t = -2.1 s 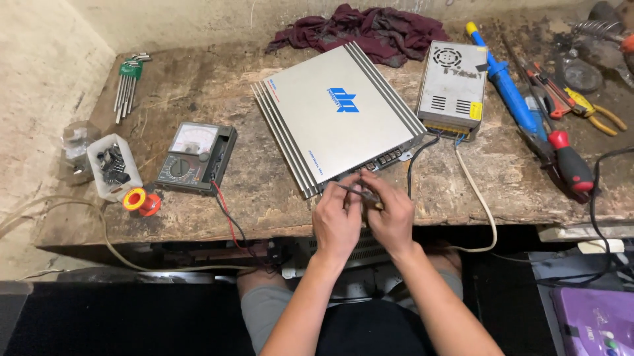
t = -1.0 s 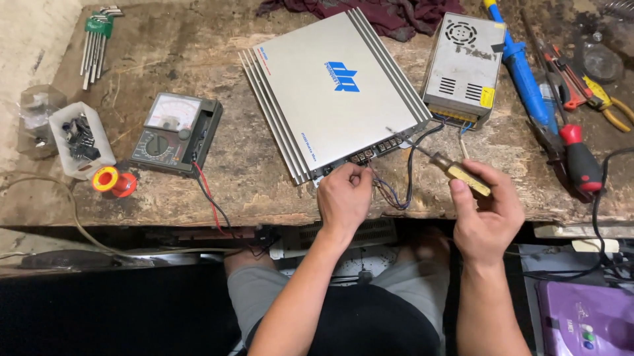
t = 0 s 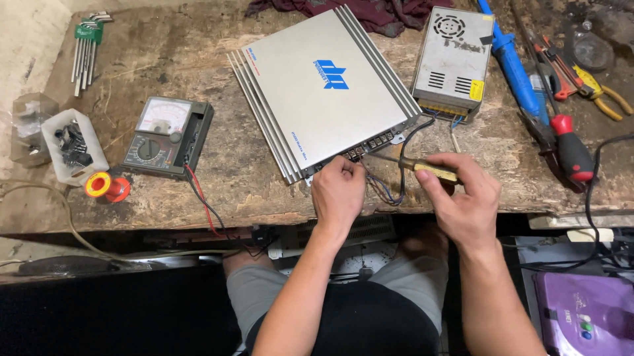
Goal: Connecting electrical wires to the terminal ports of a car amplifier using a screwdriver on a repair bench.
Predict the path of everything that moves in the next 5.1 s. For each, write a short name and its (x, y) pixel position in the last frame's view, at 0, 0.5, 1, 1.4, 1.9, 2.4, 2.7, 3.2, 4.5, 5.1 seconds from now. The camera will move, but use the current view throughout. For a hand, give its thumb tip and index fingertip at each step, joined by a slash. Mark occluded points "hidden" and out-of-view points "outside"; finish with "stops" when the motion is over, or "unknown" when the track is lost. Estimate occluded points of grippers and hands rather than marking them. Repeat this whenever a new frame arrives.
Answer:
yellow-handled screwdriver: (414, 165) (400, 168) (372, 154) (394, 144) (415, 151) (388, 160) (378, 149) (383, 159) (370, 160) (375, 163)
black cable with thin colored wire ends: (400, 193) (382, 194) (410, 132) (379, 195) (390, 202) (379, 194) (415, 132) (405, 137) stops
right hand: (420, 170)/(431, 158) (379, 169)/(388, 145) (361, 164)/(368, 161) (378, 152)/(390, 138) (404, 164)/(414, 147) (370, 164)/(369, 153) (362, 160)/(364, 159) (364, 164)/(366, 153) (357, 166)/(358, 166) (358, 170)/(361, 164)

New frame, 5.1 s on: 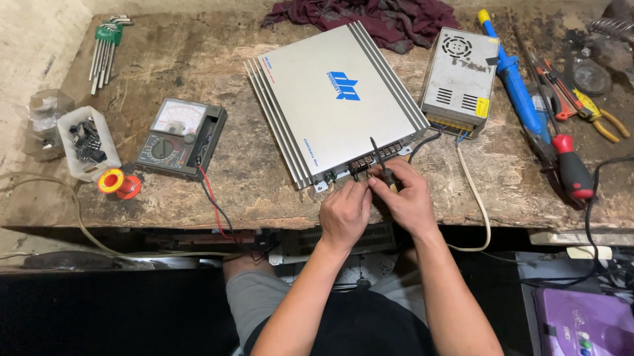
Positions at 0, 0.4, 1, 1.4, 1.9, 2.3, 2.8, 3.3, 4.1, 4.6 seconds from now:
yellow-handled screwdriver: (385, 171) (385, 171) (387, 172) (420, 162) (416, 161) (411, 163) (428, 171) (387, 160) (435, 153) (431, 160)
black cable with thin colored wire ends: (416, 148) (417, 149) (417, 150) (389, 205) (390, 205) (389, 203) (398, 213) (422, 146) (401, 210) (402, 212)
right hand: (369, 177)/(371, 172) (369, 178)/(371, 175) (372, 175)/(373, 176) (406, 164)/(408, 145) (404, 168)/(405, 151) (399, 174)/(415, 156) (406, 182)/(420, 166) (368, 172)/(370, 169) (416, 163)/(437, 148) (434, 170)/(456, 156)

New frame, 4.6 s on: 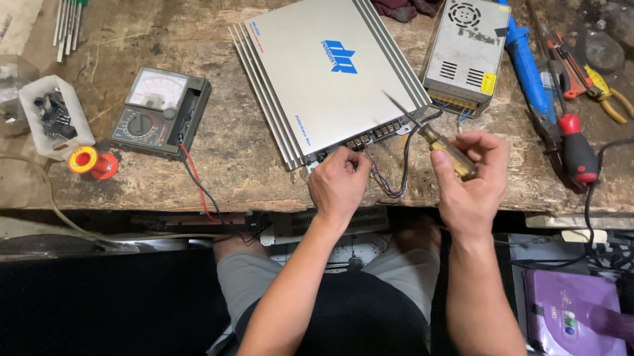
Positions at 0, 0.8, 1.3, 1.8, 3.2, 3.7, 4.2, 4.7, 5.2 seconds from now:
yellow-handled screwdriver: (434, 138) (404, 132) (370, 123) (368, 118) hidden (402, 237) (350, 241) (422, 252) (483, 231)
long beige speaker cable: (54, 203) (54, 203) (54, 203) (54, 203) (54, 203) (82, 195) (326, 224) (408, 226) (405, 212)
left hand: (361, 158)/(360, 165) (360, 151)/(356, 163) (358, 151)/(354, 161) (358, 151)/(354, 163) (77, 161)/(47, 160) (96, 211)/(87, 206) (327, 307)/(332, 283) (384, 219)/(395, 187) (403, 221)/(417, 232)
right hand: (437, 149)/(462, 134) (398, 131)/(408, 124) (370, 123)/(379, 118) (356, 116)/(370, 101) unknown

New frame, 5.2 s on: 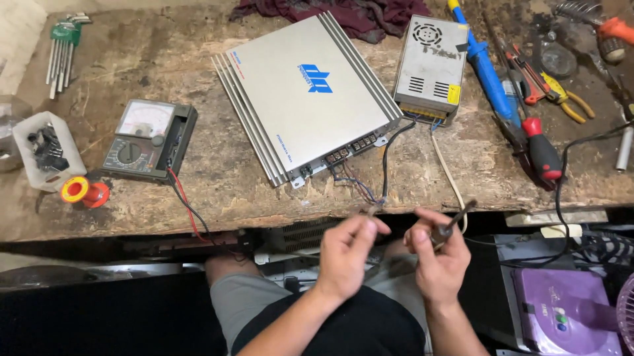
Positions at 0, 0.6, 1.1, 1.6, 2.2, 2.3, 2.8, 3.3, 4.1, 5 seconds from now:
yellow-handled screwdriver: (447, 228) (406, 199) (392, 117) (376, 140) (347, 166) (346, 166) (342, 167) (315, 164) hidden (334, 165)
silver car amplifier: (307, 96) (307, 96) (306, 96) (283, 110) stops
long beige speaker cable: (369, 215) (370, 215) (341, 184) (316, 196) (301, 201) (300, 202) (301, 200) (301, 195) (314, 195) (320, 257)
left hand: (371, 224)/(387, 234) (365, 214)/(373, 217) (346, 183)/(346, 182) (321, 199)/(322, 204) (307, 201)/(309, 201) (307, 201)/(309, 200) (307, 200)/(308, 200) (304, 199)/(307, 201) (313, 197)/(314, 210) (319, 211)/(323, 204)
right hand: (413, 232)/(417, 212) (389, 202)/(392, 200) (382, 128)/(392, 112) (377, 162)/(394, 134) (346, 172)/(346, 162) (345, 170)/(346, 161) (343, 160)/(353, 160) (314, 156)/(320, 145) (313, 165)/(323, 155) (332, 165)/(341, 155)

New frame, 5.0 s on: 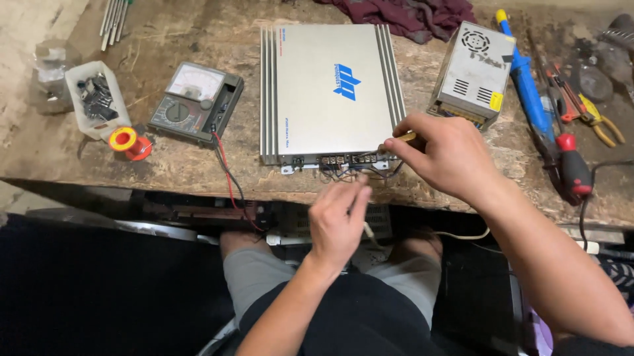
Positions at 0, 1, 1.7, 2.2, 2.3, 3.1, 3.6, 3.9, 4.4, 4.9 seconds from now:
yellow-handled screwdriver: (391, 144) (397, 140) (395, 136) (400, 127) (397, 130) (376, 141) (377, 136) (388, 140) (400, 142) (386, 143)
left hand: (366, 188)/(369, 183) (365, 180)/(363, 189) (366, 178)/(363, 187) (362, 178)/(363, 184) (359, 179)/(364, 179) (362, 180)/(361, 189) (360, 178)/(357, 186) stops
right hand: (391, 144)/(399, 136) (402, 148)/(402, 138) (399, 140)/(397, 133) (401, 133)/(400, 124) (396, 134)/(398, 127) (373, 131)/(388, 128) (375, 130)/(376, 115) (371, 125)/(381, 117) (384, 126)/(389, 122) (373, 121)/(379, 115)

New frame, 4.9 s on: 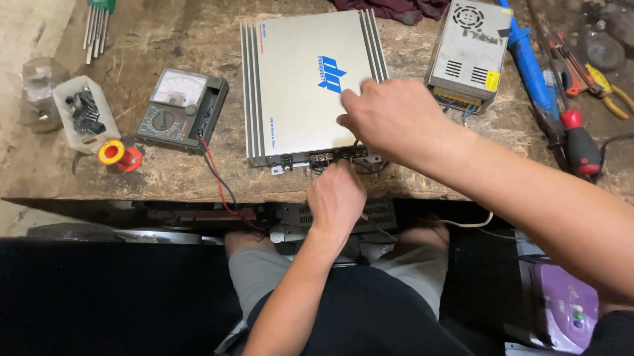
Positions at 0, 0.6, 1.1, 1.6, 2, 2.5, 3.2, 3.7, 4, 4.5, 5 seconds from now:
yellow-handled screwdriver: (356, 142) (152, 125) (23, 113) (43, 131) (60, 146) stops
silver car amplifier: (317, 87) (317, 87) (317, 87) (317, 87) (322, 89) (319, 87) (319, 87) (323, 90) (325, 93) (324, 105) (337, 100)
left hand: (348, 171)/(346, 179) (294, 186)/(329, 159) (37, 122)/(20, 119) (31, 123)/(27, 127) (284, 136)/(282, 81) (40, 114)/(8, 115) (155, 70)/(128, 48) (300, 156)/(262, 129) (343, 182)/(277, 143) (367, 57)/(350, 28) (340, 39)/(305, 20)
right hand: (348, 118)/(356, 109) (330, 204)/(322, 187) (396, 172)/(398, 153) (458, 96)/(473, 79) (436, 96)/(439, 65) (418, 164)/(415, 156) (416, 155)/(415, 145) (401, 83)/(390, 58) (414, 81)/(424, 47) (323, 206)/(311, 191) (400, 181)/(398, 162)

